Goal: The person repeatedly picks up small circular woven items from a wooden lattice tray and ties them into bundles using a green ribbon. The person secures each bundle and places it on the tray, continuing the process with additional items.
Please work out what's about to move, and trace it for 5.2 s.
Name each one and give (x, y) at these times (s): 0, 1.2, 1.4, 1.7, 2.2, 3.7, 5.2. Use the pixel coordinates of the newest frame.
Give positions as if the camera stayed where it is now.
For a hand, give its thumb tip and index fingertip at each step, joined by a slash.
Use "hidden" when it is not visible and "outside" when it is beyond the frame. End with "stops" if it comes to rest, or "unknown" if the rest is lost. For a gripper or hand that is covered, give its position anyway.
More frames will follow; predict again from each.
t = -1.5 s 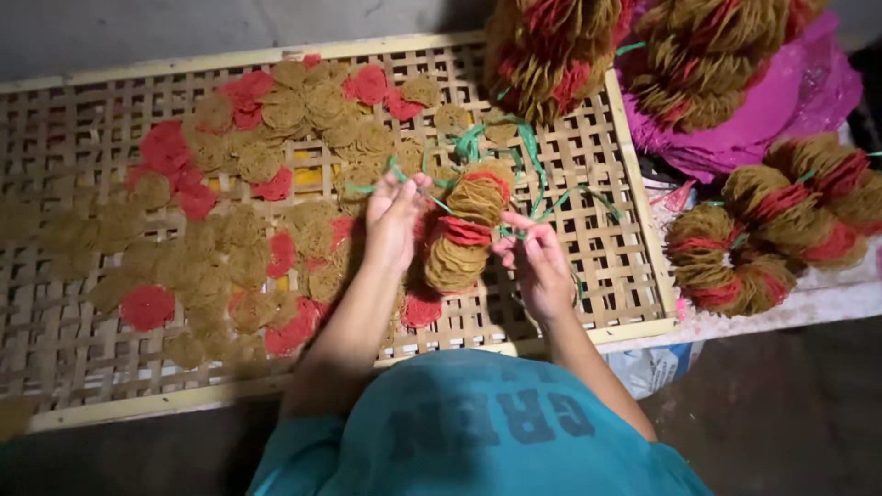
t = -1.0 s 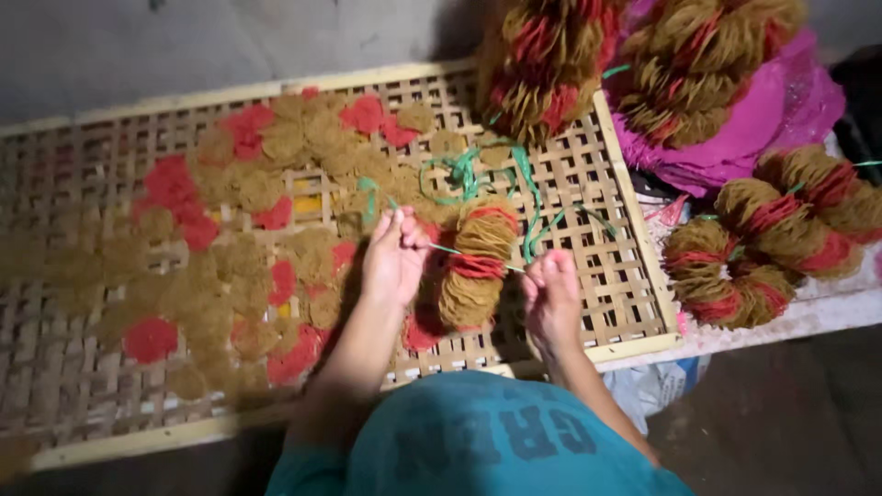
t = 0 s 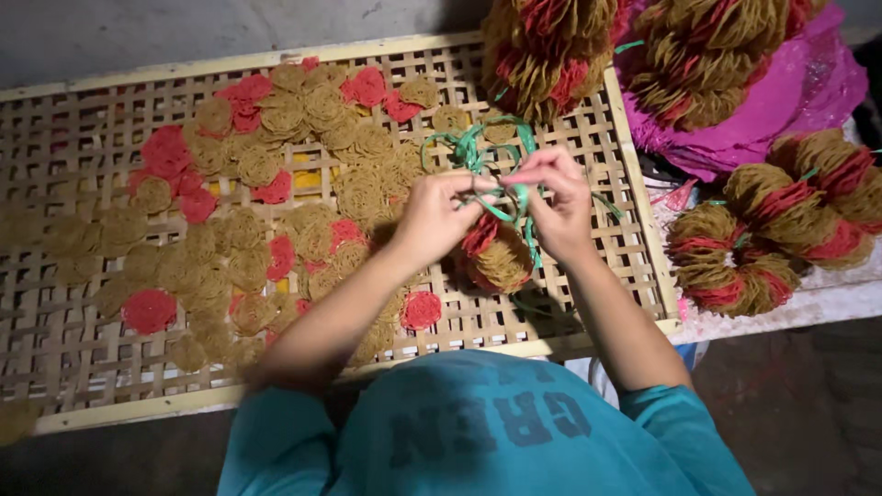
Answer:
ring bundle of tan and red woven discs: (493, 251) (452, 243) (462, 246) (456, 245) (456, 232) (454, 253) (454, 239)
left hand: (487, 200)/(493, 193) (387, 210)/(396, 195) (387, 237)/(397, 249) (382, 210)/(396, 239) (420, 197)/(428, 180) (448, 218)/(452, 209) (391, 201)/(400, 196)
right hand: (515, 185)/(507, 178) (486, 202)/(486, 205) (501, 202)/(502, 201) (506, 203)/(506, 207) (500, 207)/(499, 209) (480, 181)/(486, 195) (525, 206)/(519, 213)

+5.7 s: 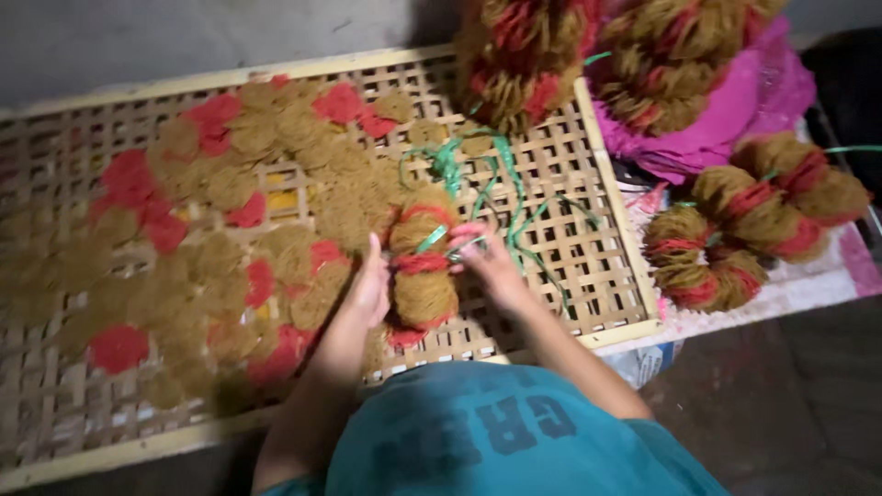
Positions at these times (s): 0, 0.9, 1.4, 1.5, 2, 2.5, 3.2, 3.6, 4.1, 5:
ring bundle of tan and red woven discs: (423, 259) (450, 262) (465, 254) (453, 258) (455, 261) (454, 252) (470, 258) (461, 251) (473, 265) (648, 151)
left hand: (367, 233)/(403, 239) (384, 238)/(434, 234) (435, 261)/(454, 233) (412, 238)/(460, 240) (381, 239)/(434, 220) (385, 244)/(385, 229) (448, 310)/(469, 247) (502, 306)/(468, 267) (486, 321)/(477, 271) (556, 336)/(574, 346)
right hand: (461, 244)/(454, 233) (487, 273)/(503, 236) (458, 318)/(482, 255) (453, 327)/(476, 258) (506, 271)/(504, 228) (482, 247)/(501, 205) (497, 303)/(485, 272) (476, 250)/(456, 188) (475, 256)/(477, 169) (793, 155)/(704, 127)

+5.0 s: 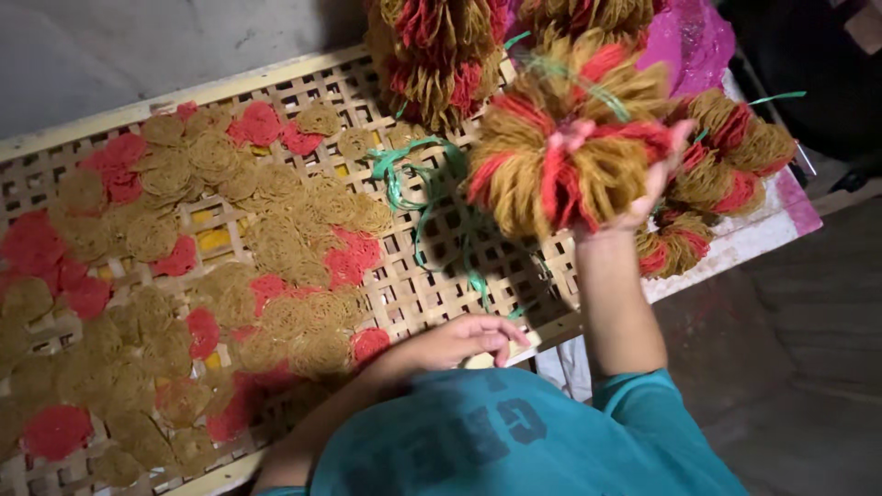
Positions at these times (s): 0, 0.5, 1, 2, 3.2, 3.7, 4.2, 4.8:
ring bundle of tan and red woven discs: (568, 138) hidden hidden hidden outside outside outside hidden
green plastic ribbon: (400, 179) (400, 179) (400, 179) (400, 179) (400, 179) (400, 179) (400, 179) (358, 267)
left hand: (505, 340)/(527, 346) (416, 323)/(420, 308) (398, 312)/(400, 300) (421, 306)/(424, 292) (389, 311)/(389, 295) (386, 314)/(389, 299) (398, 306)/(403, 301) (363, 301)/(360, 272)

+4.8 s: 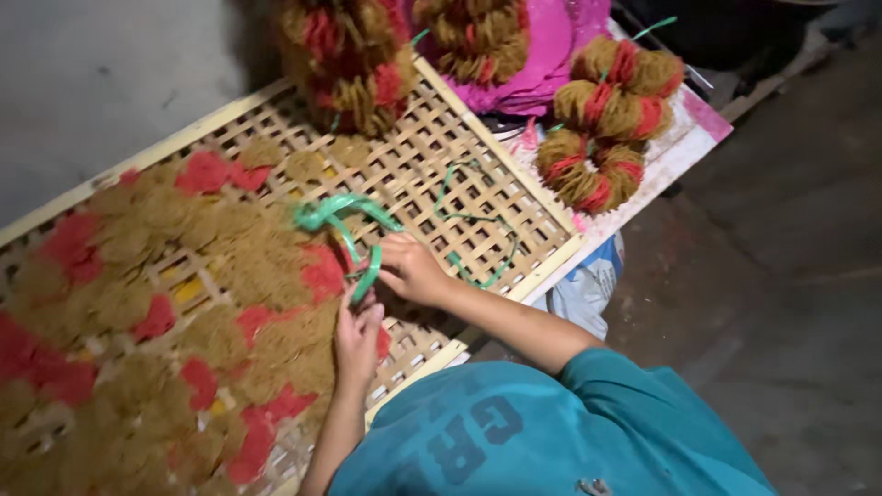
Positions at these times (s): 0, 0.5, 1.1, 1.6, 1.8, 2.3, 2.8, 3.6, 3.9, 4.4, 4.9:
green plastic ribbon: (364, 273) (243, 384) (193, 443) (171, 437) (171, 434) (173, 425) (176, 419) (209, 405) (139, 397) (121, 392) (203, 362)
left hand: (376, 307)/(363, 283) (183, 401)/(193, 395) (288, 468)/(227, 410) (294, 471)/(275, 432) (274, 466)/(264, 447) (267, 460)/(266, 457) (250, 456)/(225, 432) (136, 427)/(138, 422) outside outside (231, 470)/(223, 455)
right hand: (375, 277)/(360, 269) (329, 359)/(331, 355) (289, 444)/(291, 440) (280, 452)/(281, 448) (278, 454)/(279, 457) (282, 456)/(282, 454) (281, 459)/(279, 453) (263, 440)/(269, 442) (279, 410)/(282, 416) (344, 319)/(349, 323) (320, 389)/(320, 389)

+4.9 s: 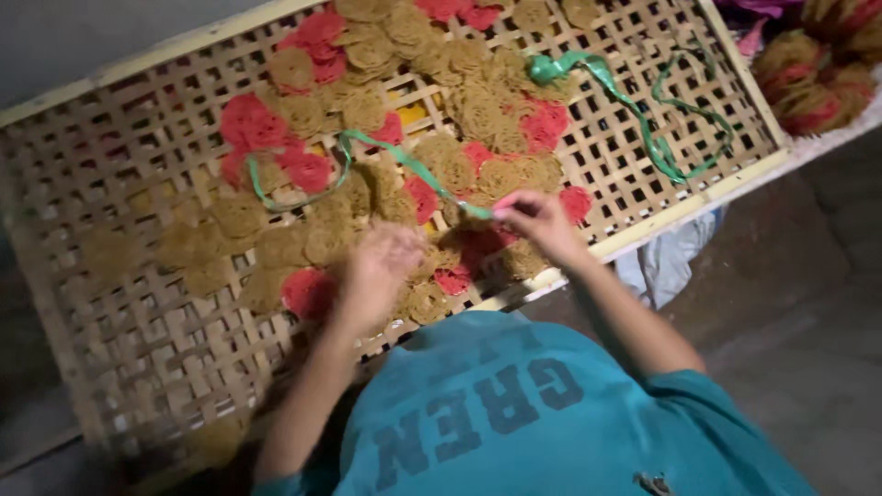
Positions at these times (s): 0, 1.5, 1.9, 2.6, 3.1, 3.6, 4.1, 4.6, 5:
green plastic ribbon: (379, 149) (486, 231) (560, 214) (470, 277) (501, 271) (460, 301) (462, 304) (487, 310) (491, 301)
tan woven disc: hidden hidden hidden hidden hidden (378, 274) (396, 257) (426, 257) (436, 254)
left hand: (403, 256)/(394, 241) (458, 291)/(453, 282) (448, 304)/(445, 295) (439, 264)/(458, 256) (442, 295)/(444, 296) (380, 292)/(385, 274) (370, 256)/(372, 245) (407, 260)/(405, 244) (422, 267)/(426, 248)
right hand: (499, 217)/(496, 218) (521, 165)/(510, 175) (699, 94)/(668, 113) (492, 274)/(491, 265) (445, 301)/(443, 280) (461, 276)/(462, 273) (458, 259)/(460, 258) (442, 269)/(443, 262) (442, 263)/(443, 257)

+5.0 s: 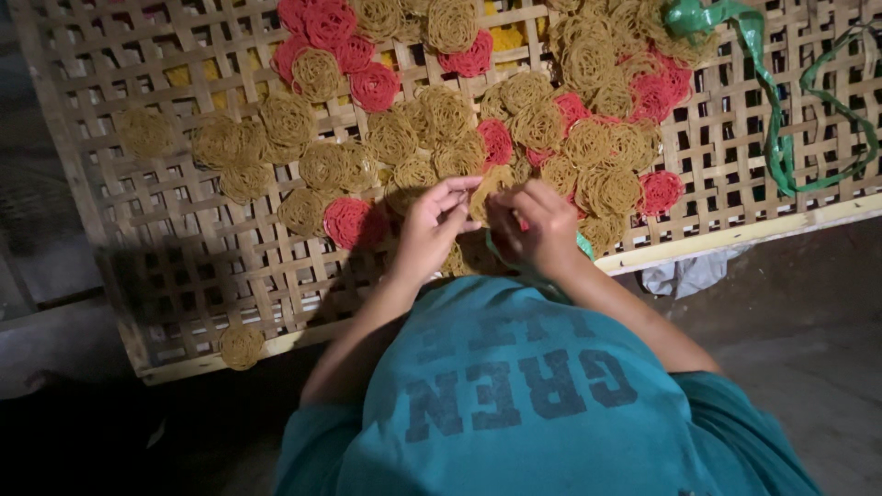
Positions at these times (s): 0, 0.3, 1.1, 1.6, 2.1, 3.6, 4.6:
green plastic ribbon: (537, 262) (519, 252) (543, 247) (529, 258) (529, 265) (525, 260) (523, 276)
tan woven disc: hidden hidden (473, 212) (474, 190) (500, 189) hidden hidden
tan woven disc: hidden hidden (412, 180) (412, 180) (412, 180) (414, 185) (481, 191)
left hand: (470, 203)/(480, 183) (491, 175)/(489, 164) (481, 223)/(491, 179) (456, 198)/(475, 175) (491, 211)/(494, 187) (417, 180)/(417, 161) (471, 193)/(475, 181)
right hand: (494, 205)/(500, 199) (518, 185)/(519, 161) (542, 178)/(540, 179) (510, 199)/(516, 191) (510, 203)/(511, 181) (500, 191)/(503, 187) (494, 195)/(498, 170)

